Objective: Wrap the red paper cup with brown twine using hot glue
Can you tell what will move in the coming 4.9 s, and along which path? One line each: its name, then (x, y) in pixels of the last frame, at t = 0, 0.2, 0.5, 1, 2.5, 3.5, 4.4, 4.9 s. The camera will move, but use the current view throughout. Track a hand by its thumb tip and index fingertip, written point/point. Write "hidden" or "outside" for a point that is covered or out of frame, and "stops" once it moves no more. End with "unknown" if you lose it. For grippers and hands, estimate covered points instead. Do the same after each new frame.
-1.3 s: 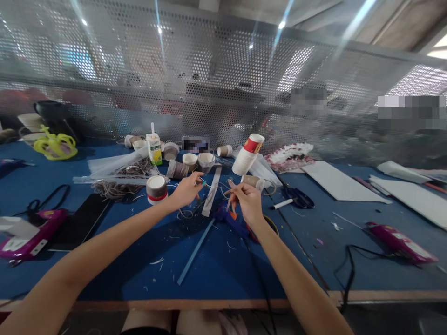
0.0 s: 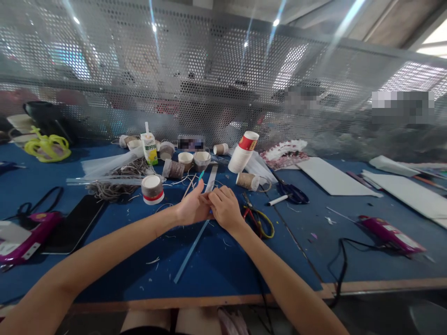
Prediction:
small piece of brown twine: (210, 195) (209, 196) (209, 195) (209, 193) hidden (216, 195) (211, 196) (226, 185)
left hand: (203, 176)/(216, 197) (204, 178)/(218, 197) (203, 182)/(227, 188) (206, 180)/(224, 189) (205, 181)/(231, 188) unknown
right hand: (207, 196)/(208, 206) (210, 195)/(211, 208) (210, 195)/(208, 206) (209, 198)/(208, 208) (210, 197)/(212, 209) (215, 201)/(215, 213) (215, 198)/(213, 207) (207, 205)/(206, 217)

